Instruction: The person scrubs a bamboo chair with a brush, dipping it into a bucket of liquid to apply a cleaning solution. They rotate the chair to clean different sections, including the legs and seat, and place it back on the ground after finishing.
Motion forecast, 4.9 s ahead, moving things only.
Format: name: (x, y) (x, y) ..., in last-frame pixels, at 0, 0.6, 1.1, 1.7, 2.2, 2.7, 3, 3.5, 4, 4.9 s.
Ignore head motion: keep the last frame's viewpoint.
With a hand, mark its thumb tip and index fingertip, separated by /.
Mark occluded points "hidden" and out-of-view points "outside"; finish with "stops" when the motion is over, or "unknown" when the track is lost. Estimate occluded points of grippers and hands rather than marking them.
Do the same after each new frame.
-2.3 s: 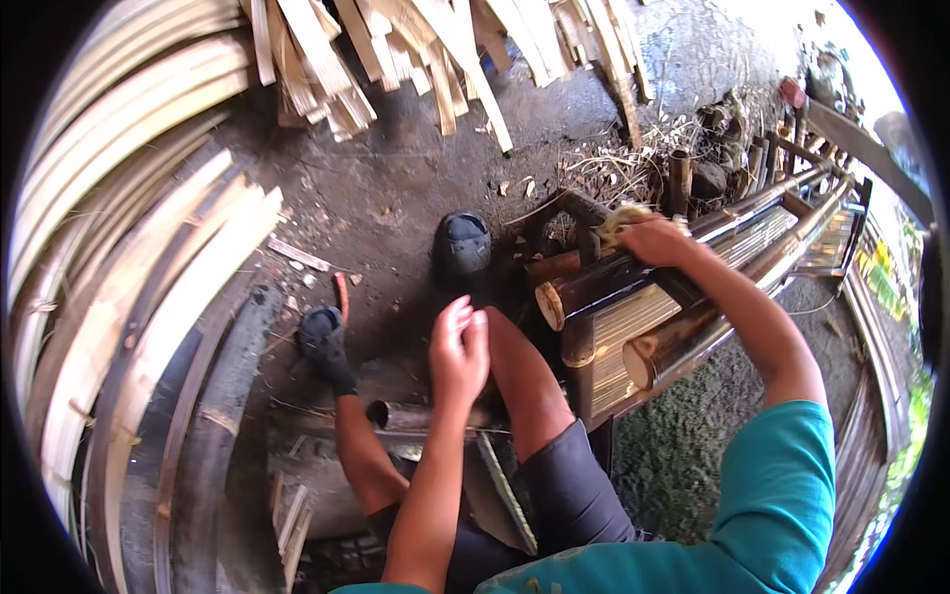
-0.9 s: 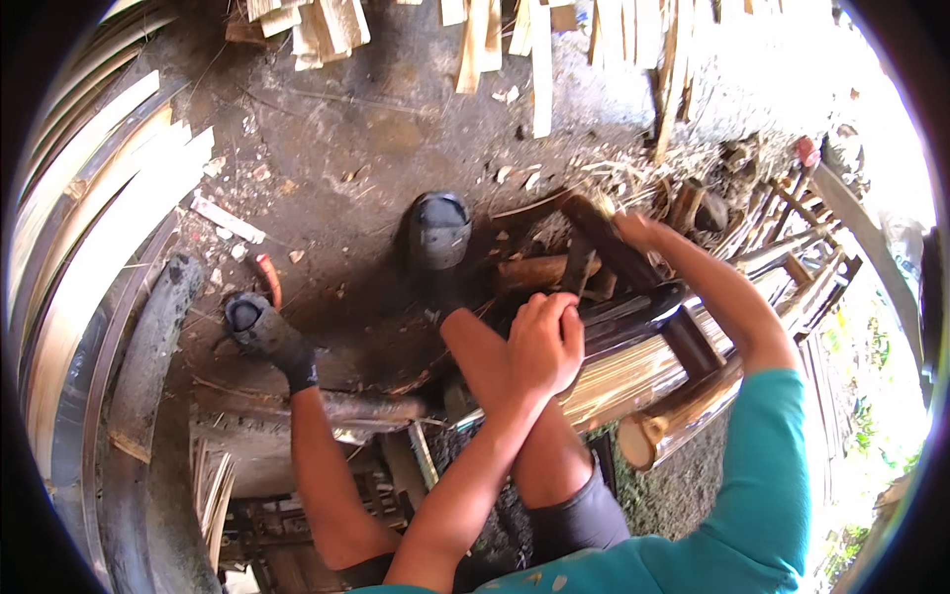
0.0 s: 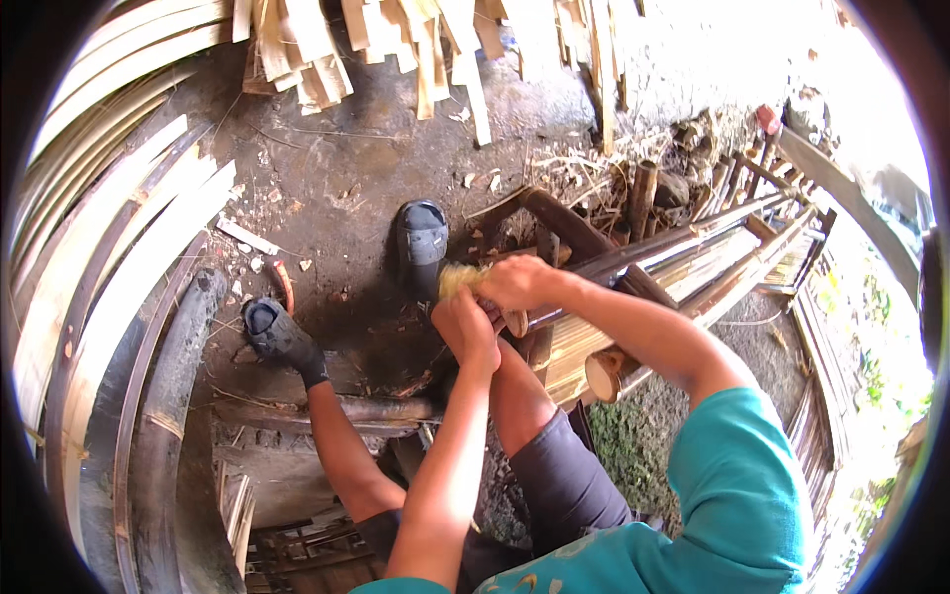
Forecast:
brown bamboo chair: (661, 290) (661, 290) (661, 290) (661, 290) (661, 290) (653, 300) (645, 298) (671, 299) (724, 324) (790, 257)
pale fibrous scrubbing brush: (463, 281) (625, 229) (487, 258) (600, 327) (649, 315) (506, 456) (492, 443) (498, 426) (582, 455) (651, 393)
left hand: (466, 279)/(482, 282) (491, 287)/(498, 284) (450, 291)/(451, 283) (595, 309)/(576, 275) (645, 316)/(600, 290) (658, 327)/(643, 286) (624, 318)/(669, 285) (618, 310)/(671, 287) (664, 349)/(677, 295) (739, 359)/(762, 304)
right hand: (496, 287)/(503, 288) (617, 262)/(619, 258) (467, 300)/(466, 282) (591, 328)/(593, 316) (657, 318)/(638, 304) (525, 456)/(508, 431) (512, 437)/(497, 425) (529, 413)/(505, 392) (594, 474)/(584, 438) (708, 452)/(638, 370)

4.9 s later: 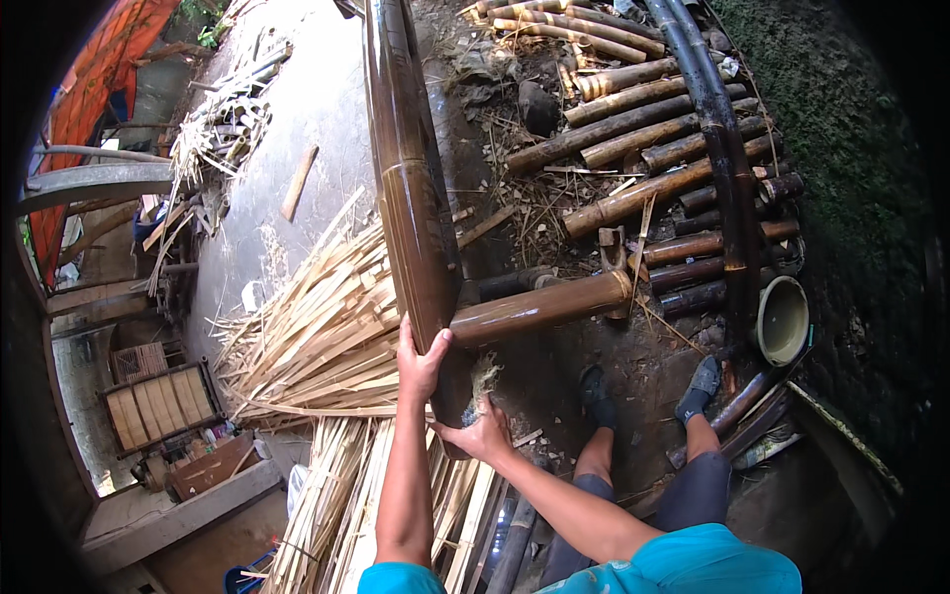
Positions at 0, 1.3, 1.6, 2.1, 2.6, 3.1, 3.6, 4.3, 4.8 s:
brown bamboo chair: (408, 178) (528, 228) (522, 240) (452, 198) (430, 167) (407, 106) (413, 106) (438, 146) (449, 166)
pale fibrous scrubbing brush: (481, 394) (769, 328) (768, 326) (497, 376) (444, 304) (420, 110) (440, 142) (508, 276) (574, 259)
left hand: (448, 330)/(421, 308) (426, 352)/(414, 342) (414, 368)/(414, 351) (423, 360)/(445, 340) (414, 317)/(442, 296) (428, 207)/(423, 217) (421, 225)/(429, 234) (405, 227)/(419, 219) (426, 190)/(412, 194)
right hand: (435, 426)/(479, 391) (764, 322)/(774, 317) (780, 309)/(767, 305) (525, 401)/(507, 385) (439, 307)/(429, 275) (401, 130)/(404, 118) (412, 161)/(414, 151) (476, 291)/(485, 288) (576, 293)/(580, 285)

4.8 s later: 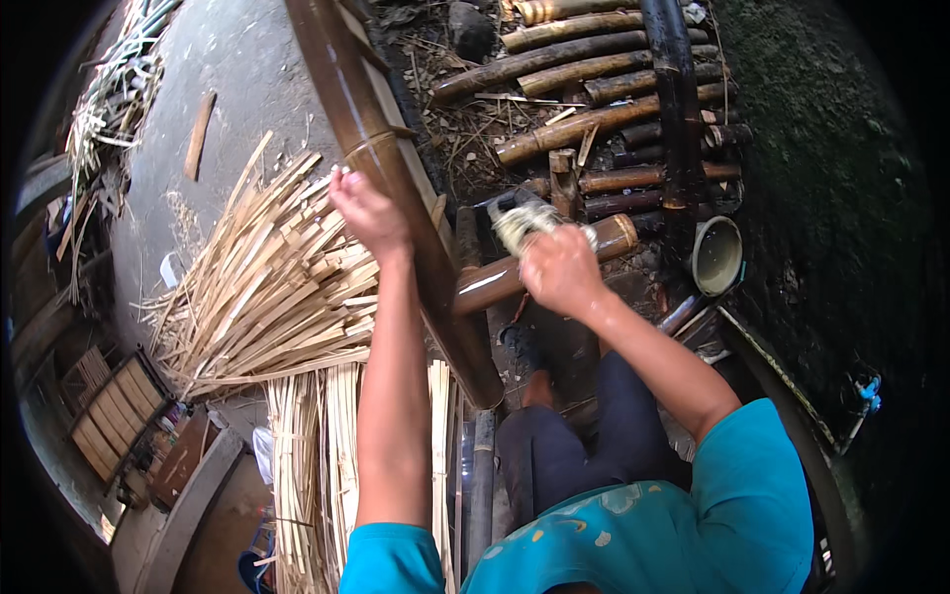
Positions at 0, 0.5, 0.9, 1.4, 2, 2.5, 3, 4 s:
brown bamboo chair: (371, 119) (374, 160) (361, 185) (384, 182) (390, 154) (359, 78) (383, 160) (368, 161)
pale fibrous scrubbing brush: (525, 224) (519, 222) (532, 238) (535, 241) hidden hidden hidden (480, 252)
left hand: (356, 170)/(336, 169) (451, 287)/(380, 279) (450, 303)/(367, 317) (455, 284)/(384, 271) (462, 281)/(388, 279) (460, 270)/(388, 261) (460, 287)/(389, 285) (433, 267)/(388, 266)
right hand: (530, 262)/(533, 251) (530, 218)/(526, 224) (538, 232)/(548, 231) (535, 232)/(552, 231) (458, 223)/(464, 224) (458, 257)/(447, 256) (461, 218)/(461, 225) (449, 267)/(457, 266)

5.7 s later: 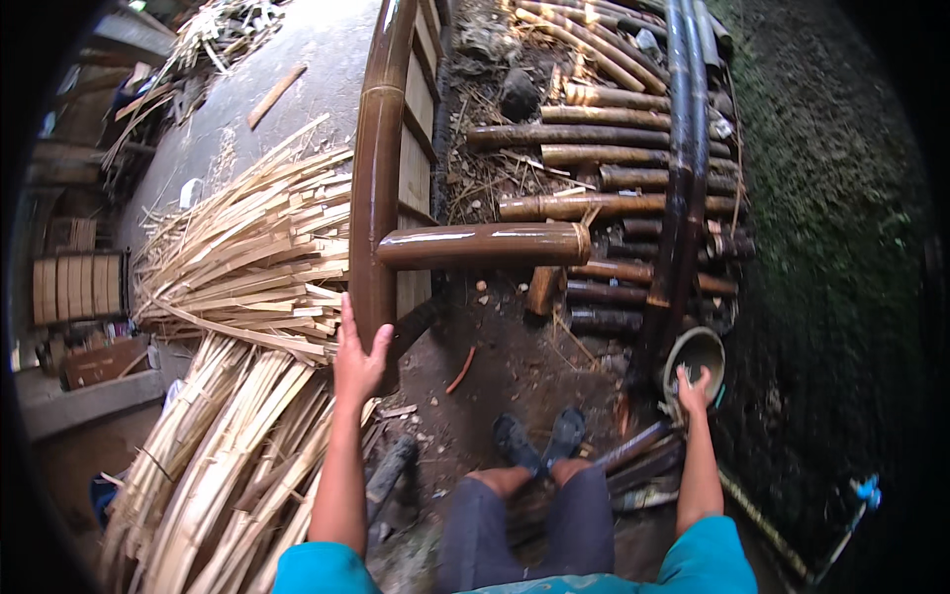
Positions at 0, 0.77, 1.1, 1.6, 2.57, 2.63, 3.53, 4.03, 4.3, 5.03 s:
brown bamboo chair: (401, 148) (410, 269) (416, 260) (415, 253) (433, 241) (424, 249) (424, 234) (427, 239) (426, 241) (424, 232)
pale fibrous scrubbing brush: (689, 374) (680, 349) (443, 328) (427, 310) (442, 268) (435, 271) (446, 285) (447, 279) (447, 303) (504, 258)
left hand: (391, 320)/(347, 285) (337, 383)/(345, 362) (347, 380)/(357, 355) (330, 409)/(335, 383) (376, 401)/(343, 384) (376, 398)/(339, 386) (353, 414)/(336, 387) (358, 409)/(336, 382) (352, 412)/(336, 383) (355, 407)/(345, 379)
right hand: (685, 370)/(708, 366) (688, 339)/(679, 336) (447, 336)/(438, 314) (427, 310)/(421, 299) (438, 277)/(434, 274) (435, 270)/(430, 267) (441, 290)/(441, 284) (450, 272)/(453, 270) (446, 303)/(447, 304) (525, 244)/(525, 233)

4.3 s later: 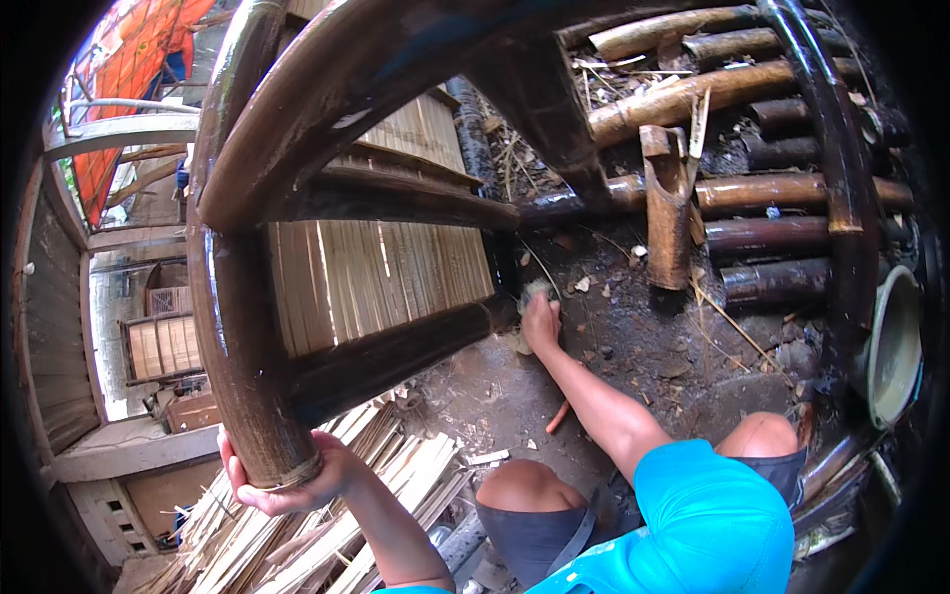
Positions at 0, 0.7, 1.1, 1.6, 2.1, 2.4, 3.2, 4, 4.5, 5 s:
brown bamboo chair: (386, 178) (305, 139) (261, 139) (219, 174) (192, 254) (175, 310) (186, 375) (237, 324) (336, 189) (376, 134)
pale fibrous scrubbing brush: (534, 298) (595, 207) (596, 187) (606, 127) (547, 144) (635, 194) hidden (551, 222) (594, 215) (595, 207)
left hand: (246, 500)/(233, 448) (262, 493)/(252, 443) (251, 474)/(248, 432) (269, 469)/(268, 434) (262, 471)/(263, 433) (269, 469)/(257, 434) (261, 491)/(255, 456) (269, 495)/(246, 446) (248, 490)/(228, 440) (236, 471)/(225, 432)
right hand: (532, 298)/(535, 300) (618, 173)/(615, 160) (633, 111)/(612, 96) (672, 33)/(645, 12) (582, 90)/(587, 80) (670, 160)/(641, 155) (602, 171)/(594, 158) (570, 223)/(555, 217) (574, 235)/(593, 214) (634, 194)/(631, 192)

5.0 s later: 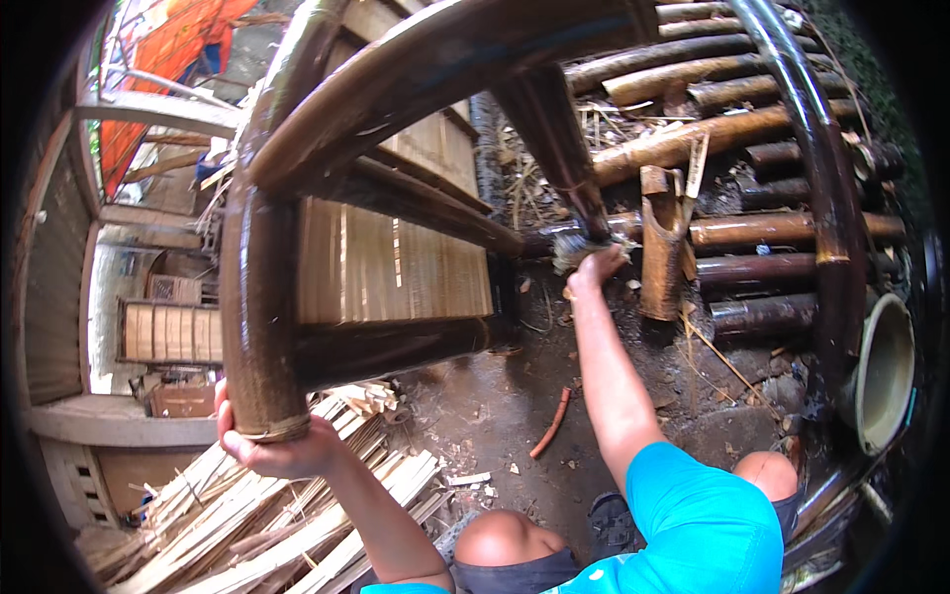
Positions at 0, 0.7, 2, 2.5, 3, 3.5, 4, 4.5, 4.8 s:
brown bamboo chair: (393, 163) (277, 160) (208, 247) (204, 269) (207, 268) (200, 257) (185, 218) (185, 225) (192, 233)
pale fibrous scrubbing brush: (582, 252) (483, 225) (393, 244) (435, 189) (436, 195) (437, 200) (438, 205) (495, 186) (479, 157)
left hand: (224, 436)/(221, 399) (250, 442)/(256, 403) (265, 445)/(263, 408) (261, 450)/(260, 414) (264, 450)/(262, 414) (268, 449)/(264, 414) (241, 362)/(243, 356) (248, 409)/(247, 369) (250, 413)/(249, 372)
right hand: (618, 240)/(616, 240) (456, 258)/(443, 245) (410, 261)/(383, 251) (424, 235)/(401, 223) (399, 220)/(367, 200) (411, 215)/(380, 200) (411, 240)/(412, 211) (479, 192)/(478, 181) (475, 169)/(474, 153)

